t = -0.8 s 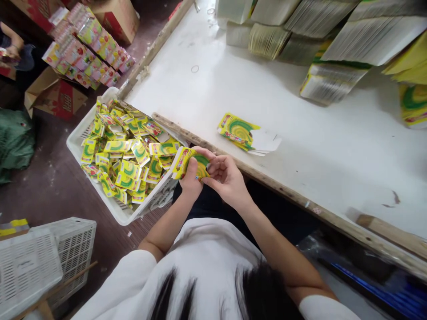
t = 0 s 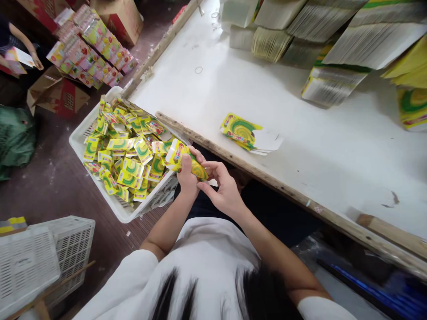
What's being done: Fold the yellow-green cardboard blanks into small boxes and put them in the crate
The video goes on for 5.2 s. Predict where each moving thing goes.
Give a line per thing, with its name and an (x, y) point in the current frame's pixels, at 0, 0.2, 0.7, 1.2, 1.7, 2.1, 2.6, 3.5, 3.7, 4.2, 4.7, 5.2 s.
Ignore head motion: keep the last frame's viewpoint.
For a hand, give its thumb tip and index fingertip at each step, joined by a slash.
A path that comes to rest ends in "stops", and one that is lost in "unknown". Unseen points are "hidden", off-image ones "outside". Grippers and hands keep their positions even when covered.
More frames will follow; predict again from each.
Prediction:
yellow-green cardboard box blank: (187, 160) (201, 157) (215, 156) (222, 167) (225, 172) (216, 169) (217, 170) (219, 170) (219, 168) (221, 170) (223, 169) (214, 166)
left hand: (185, 151)/(195, 155) (201, 158)/(203, 154) (176, 154)/(181, 143) (227, 185)/(216, 158) (228, 183)/(224, 164) (226, 179)/(214, 157) (226, 180)/(219, 158) (229, 183)/(223, 154) (222, 179)/(220, 154) (226, 181)/(219, 161) (223, 178)/(221, 160) (220, 178)/(212, 156)
right hand: (198, 183)/(202, 167) (205, 174)/(211, 162) (235, 163)/(227, 161) (232, 173)/(244, 140) (221, 172)/(221, 143) (213, 179)/(203, 173) (211, 185)/(206, 174) (217, 182)/(212, 176) (215, 182)/(210, 176) (221, 181)/(218, 174) (220, 177)/(220, 157) (227, 165)/(236, 141)

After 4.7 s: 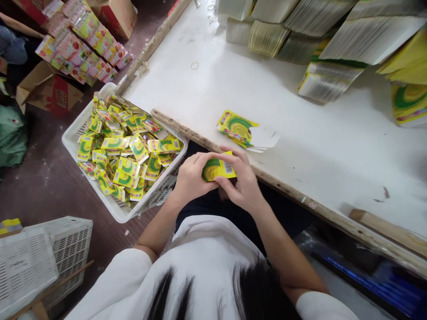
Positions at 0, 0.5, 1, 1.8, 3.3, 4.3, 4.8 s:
yellow-green cardboard box blank: (219, 167) (210, 164) hidden hidden hidden hidden hidden
yellow-green cardboard box blank: (243, 130) (243, 130) (237, 127) (205, 148) (199, 159) (228, 155) (227, 175)
left hand: (219, 176)/(217, 158) (216, 176)/(209, 154) (148, 155)/(125, 140) (206, 171)/(201, 139) (198, 173)/(202, 155) (225, 174)/(215, 154) (234, 184)/(237, 153)
right hand: (217, 176)/(216, 156) (223, 163)/(232, 139) (243, 141)/(244, 128) (212, 156)/(227, 145) (204, 174)/(210, 164) (233, 158)/(242, 129) (229, 159)/(219, 148)

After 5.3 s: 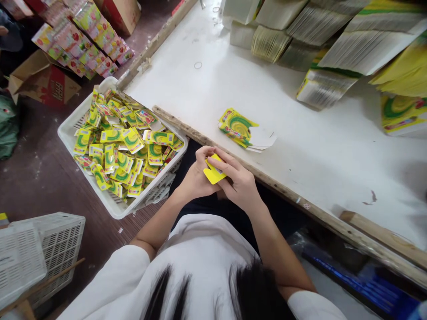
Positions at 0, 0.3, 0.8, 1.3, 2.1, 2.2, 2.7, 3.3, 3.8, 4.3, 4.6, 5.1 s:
yellow-green cardboard box blank: (215, 170) (215, 165) (219, 162) (222, 166) (141, 141) (141, 142) (143, 144) stops
yellow-green cardboard box blank: (242, 129) (242, 129) (242, 129) (242, 129) (241, 124) (241, 125) (242, 124) (202, 152) (195, 154) (200, 156) stops
left hand: (225, 180)/(214, 151) (223, 177)/(215, 152) (222, 176)/(223, 149) (218, 177)/(218, 157) (156, 149)/(128, 134) (163, 149)/(146, 135) (209, 167)/(209, 156) (206, 156)/(209, 136) (189, 147)/(202, 146) (198, 153)/(210, 148) (204, 155)/(212, 145) (199, 151)/(209, 146)
right hand: (217, 174)/(207, 160) (209, 181)/(209, 170) (217, 170)/(214, 164) (226, 174)/(224, 167) (245, 139)/(246, 128) (245, 140)/(245, 131) (245, 139)/(248, 129) (211, 165)/(225, 147) (200, 173)/(214, 157) (200, 169)/(216, 157) (200, 167)/(216, 158) (201, 169)/(216, 161)

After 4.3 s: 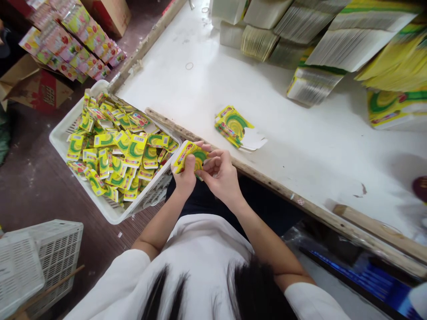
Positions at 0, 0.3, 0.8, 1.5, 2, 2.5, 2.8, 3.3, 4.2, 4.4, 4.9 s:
yellow-green cardboard box blank: (192, 158) (195, 159) (193, 158) (185, 156) (179, 157) (181, 159) (186, 153) (204, 157) (197, 152) (202, 161) (215, 165)
left hand: (190, 155)/(202, 150) (196, 158)/(204, 146) (191, 153)/(201, 148) (183, 148)/(194, 147) (172, 146)/(186, 149) (143, 158)/(183, 145) (160, 147)/(191, 141) (190, 149)/(201, 147) (175, 147)/(179, 143) (143, 158)/(148, 138) (217, 178)/(207, 149)
right hand: (193, 171)/(209, 159) (194, 169)/(210, 160) (195, 171)/(209, 162) (193, 176)/(205, 162) (189, 188)/(191, 161) (187, 185)/(183, 161) (197, 170)/(192, 154) (210, 164)/(205, 149) (213, 167)/(205, 155) (228, 164)/(213, 154) (222, 167)/(235, 136)

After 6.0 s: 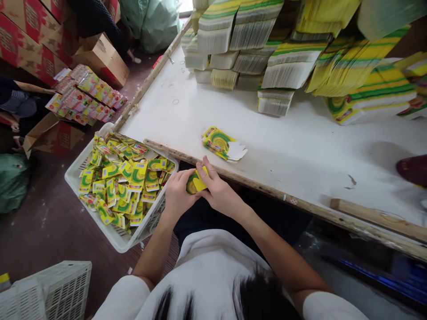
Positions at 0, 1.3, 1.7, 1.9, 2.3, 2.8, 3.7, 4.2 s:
yellow-green cardboard box blank: (222, 144) (217, 141) (216, 143) (207, 143) (174, 175) (197, 170) (210, 186) (202, 183)
left hand: (203, 187)/(196, 171) (171, 174)/(164, 166) (192, 182)/(190, 174) (204, 183)/(196, 165) (169, 168)/(178, 169) (167, 177)/(169, 161) (212, 198)/(206, 178) (204, 191)/(199, 174)
right hand: (199, 189)/(194, 163) (227, 152)/(225, 145) (230, 153)/(226, 143) (214, 159)/(222, 143) (181, 206)/(184, 183) (218, 171)/(210, 170) (210, 180)/(198, 164) (206, 187)/(205, 160)

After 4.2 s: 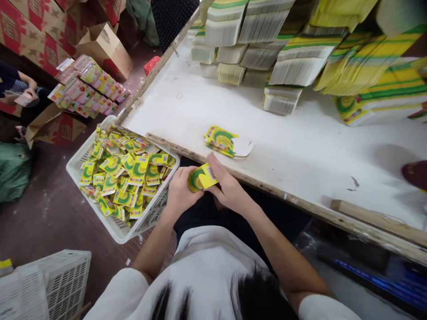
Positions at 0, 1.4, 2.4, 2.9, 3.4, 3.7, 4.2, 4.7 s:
yellow-green cardboard box blank: (225, 142) (224, 143) (220, 141) (183, 171) (182, 171) (197, 171) (200, 181) (212, 168)
left hand: (204, 187)/(200, 170) (155, 173)/(141, 163) (164, 163)/(153, 149) (168, 165)/(185, 161) unknown
right hand: (206, 183)/(207, 155) (231, 151)/(233, 143) (222, 151)/(234, 143) (196, 190)/(202, 180) (191, 187)/(188, 178) (211, 170)/(206, 171) (207, 177)/(200, 179) (212, 172)/(224, 146)

